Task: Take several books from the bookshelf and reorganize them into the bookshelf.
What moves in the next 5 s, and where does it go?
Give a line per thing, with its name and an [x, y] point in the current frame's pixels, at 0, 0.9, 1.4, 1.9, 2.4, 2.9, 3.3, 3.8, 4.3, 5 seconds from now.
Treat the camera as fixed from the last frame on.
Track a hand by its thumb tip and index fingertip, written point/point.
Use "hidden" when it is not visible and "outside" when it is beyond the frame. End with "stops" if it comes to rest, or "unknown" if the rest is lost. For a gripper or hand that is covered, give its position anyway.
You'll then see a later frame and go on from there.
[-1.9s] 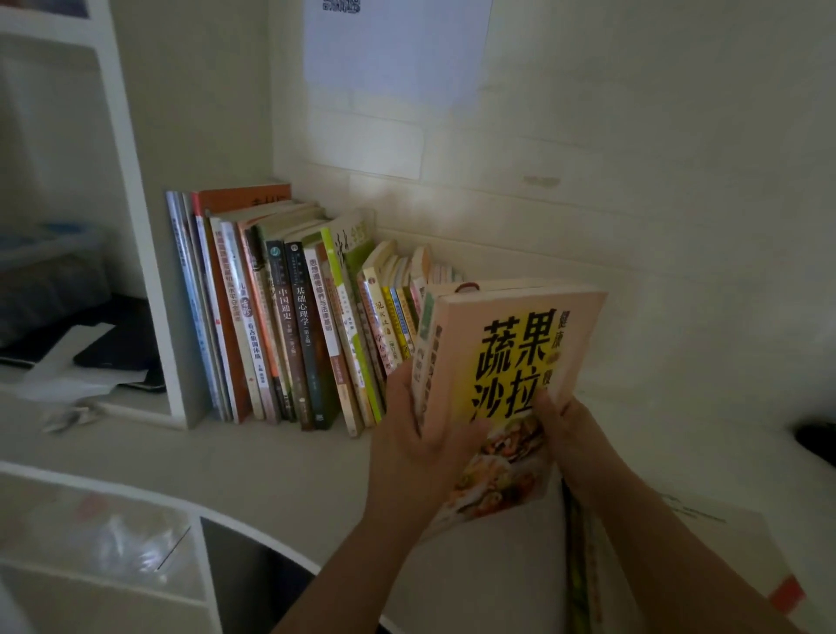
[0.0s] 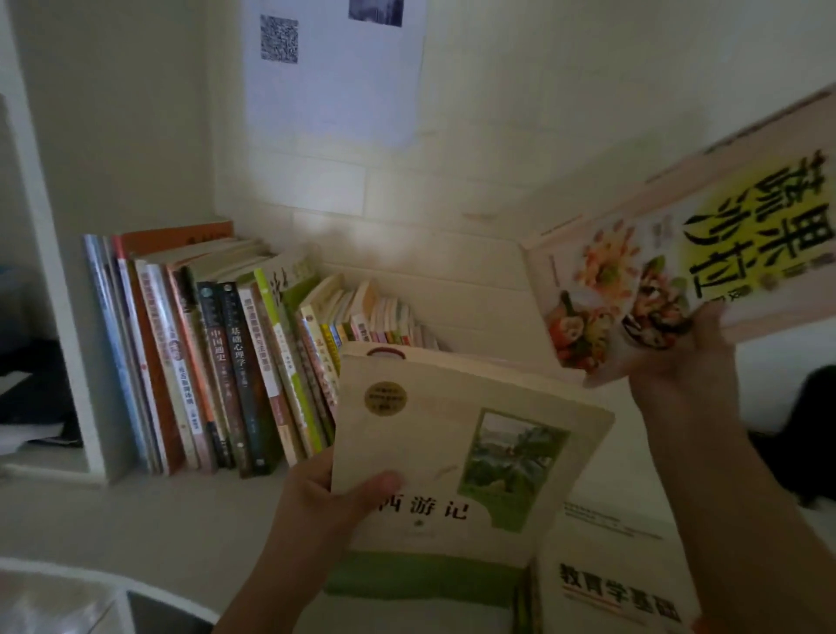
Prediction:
pink salad cookbook: [692, 255] [455, 340] [132, 407] outside outside outside outside outside outside outside
cream and green Journey to the West book: [451, 477] [443, 463] [264, 424] [62, 430] [86, 420] [78, 416] [82, 415] [52, 441] [93, 437] [137, 398]
left hand: [407, 476]/[397, 464] [417, 463]/[369, 403] [240, 457]/[183, 408] [61, 455]/outside [106, 450]/outside [91, 452]/outside [90, 471]/outside [105, 490]/outside [120, 487]/[14, 491] [178, 440]/[74, 446]
right hand: [715, 305]/[670, 293] [553, 444]/[471, 407] [286, 436]/[304, 393] [185, 361]/[172, 308] [190, 317]/[193, 255] [188, 299]/[201, 266] [193, 299]/[203, 268] [218, 319]/[200, 281] [206, 318]/[194, 281] [240, 325]/[221, 291]

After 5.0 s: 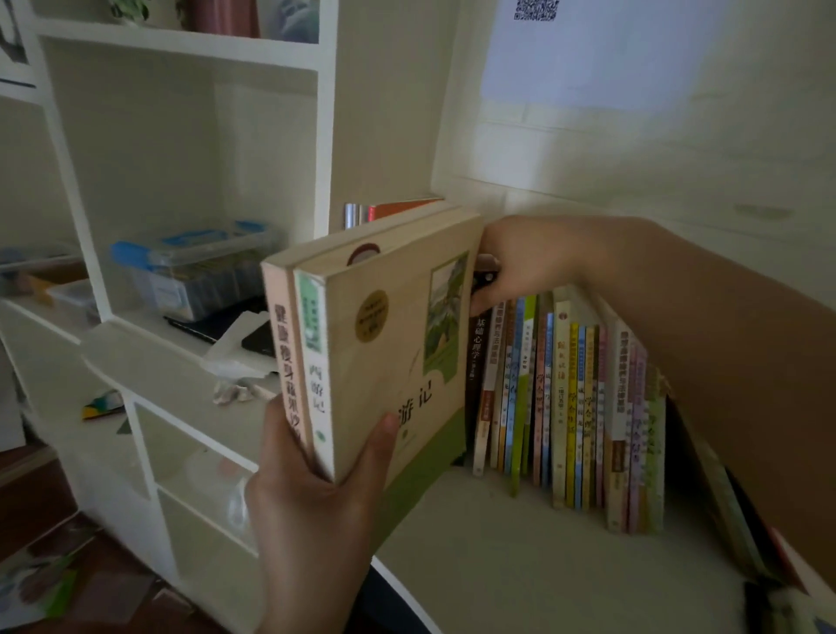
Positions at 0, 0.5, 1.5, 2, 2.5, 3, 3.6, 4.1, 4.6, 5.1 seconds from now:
pink salad cookbook: [286, 359] [286, 369] [360, 381] [346, 399] [302, 398] [280, 215] [447, 306] [439, 289] [429, 281] [429, 281]
cream and green Journey to the West book: [392, 373] [380, 376] [423, 388] [407, 388] [377, 379] [415, 195] [466, 323] [455, 291] [447, 286] [447, 286]
left hand: [416, 422]/[347, 409] [381, 419]/[323, 413] [436, 438]/[383, 416] [418, 464]/[374, 411] [397, 428]/[348, 362] [450, 296]/[407, 251] [471, 351]/[426, 313] [509, 374]/[463, 309] [531, 385]/[484, 316] [400, 372]/[362, 333]
right hand: [461, 310]/[441, 270] [466, 317]/[466, 281] [468, 320]/[452, 271] [467, 240]/[472, 263] [453, 245]/[456, 259] [492, 255]/[504, 272] [530, 233]/[509, 218] [499, 195]/[495, 210] [527, 281]/[536, 218] [429, 418]/[398, 365]

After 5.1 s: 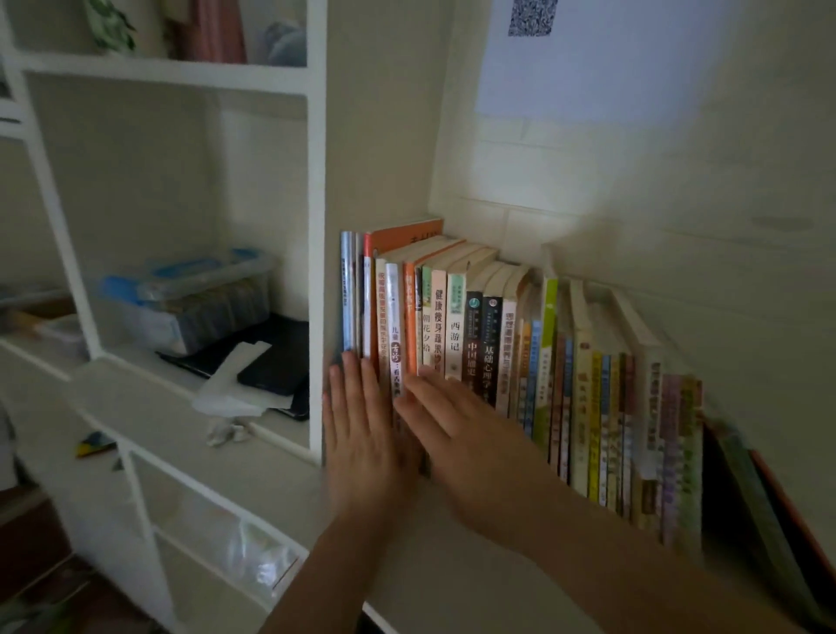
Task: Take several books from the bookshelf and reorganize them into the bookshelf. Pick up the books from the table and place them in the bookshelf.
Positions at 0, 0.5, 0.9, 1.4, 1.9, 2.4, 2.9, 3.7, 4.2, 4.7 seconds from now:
thin reptile encyclopedia books with crocodile cover: [359, 301] [359, 301] [359, 301] [359, 301] [358, 330] [357, 328] [371, 326] [358, 370] [547, 536] hidden
left hand: [406, 407]/[364, 366] [417, 427]/[369, 368] [416, 429]/[368, 365] [417, 428]/[384, 366] [407, 429]/[381, 373] [409, 430]/[384, 364] [381, 389]/[389, 364] [389, 450]/[369, 400] [473, 582]/[488, 468] outside
right hand: [440, 458]/[404, 400] [401, 420]/[394, 364] [407, 419]/[393, 368] [408, 404]/[392, 361] [415, 393]/[393, 342] [410, 391]/[397, 352] [415, 403]/[401, 357] [417, 429]/[385, 381] [609, 384]/[536, 387] outside

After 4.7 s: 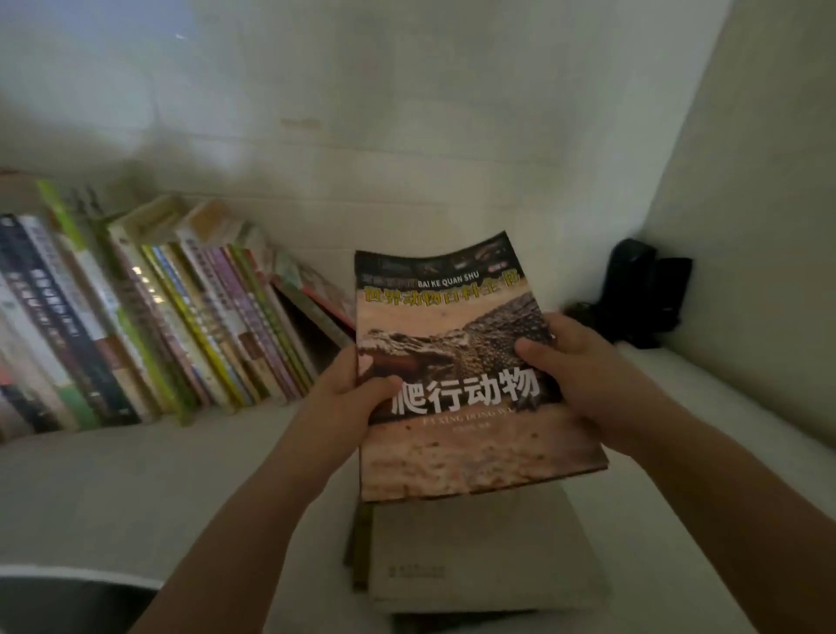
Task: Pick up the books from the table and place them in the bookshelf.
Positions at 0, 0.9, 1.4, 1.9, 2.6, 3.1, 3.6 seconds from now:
thin reptile encyclopedia books with crocodile cover: [464, 373] [488, 429] [535, 420] [626, 420] [488, 351] [437, 342] [379, 332]
thin encyclopedia books with green insect cover: [359, 543] [391, 502] [423, 475] [472, 474] [388, 369] [335, 348] [299, 337]
left hand: [397, 370]/[407, 350] [396, 447]/[407, 421] [432, 419]/[418, 391] [430, 411]/[424, 399] [400, 320]/[397, 276] [380, 333]/[346, 279] [356, 341]/[326, 295]
right hand: [515, 340]/[502, 334] [528, 419]/[518, 417] [575, 430]/[564, 424] [656, 419]/[647, 412] [517, 368]/[516, 357] [493, 342]/[498, 308] [457, 325]/[455, 317]

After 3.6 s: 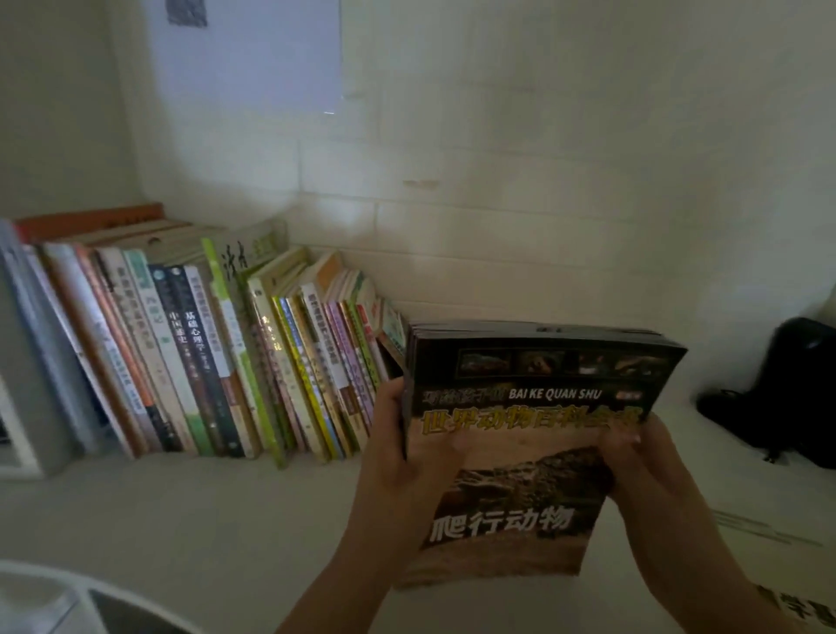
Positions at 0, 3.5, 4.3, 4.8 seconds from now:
thin reptile encyclopedia books with crocodile cover: [516, 457] hidden outside outside
thin encyclopedia books with green insect cover: [410, 425] hidden outside outside

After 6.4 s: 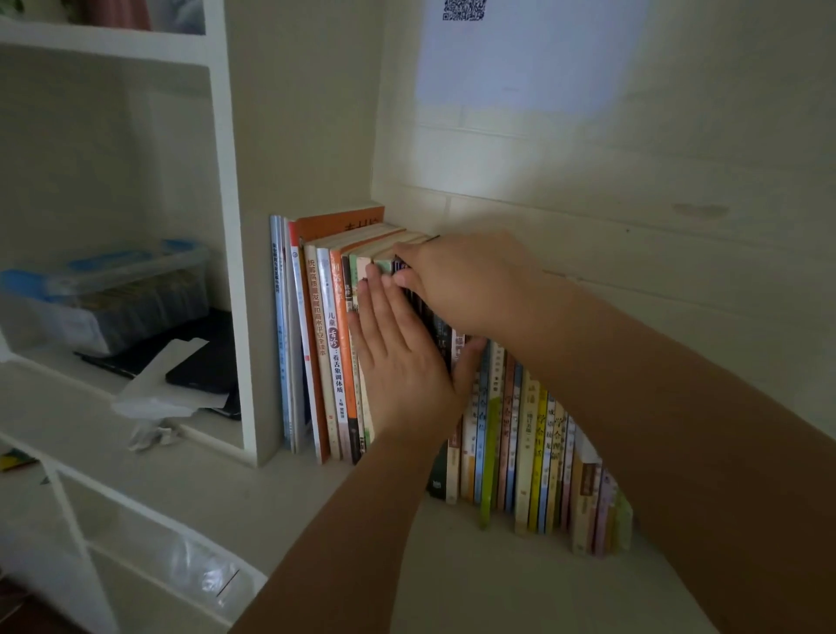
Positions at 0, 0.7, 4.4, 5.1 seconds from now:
thin reptile encyclopedia books with crocodile cover: [411, 301] [408, 358] stops
thin encyclopedia books with green insect cover: [398, 281] [398, 356] stops
left hand: [472, 325]/[386, 283] [474, 441]/[399, 371] unknown
right hand: [392, 259]/[394, 254] [392, 291]/[395, 262] unknown

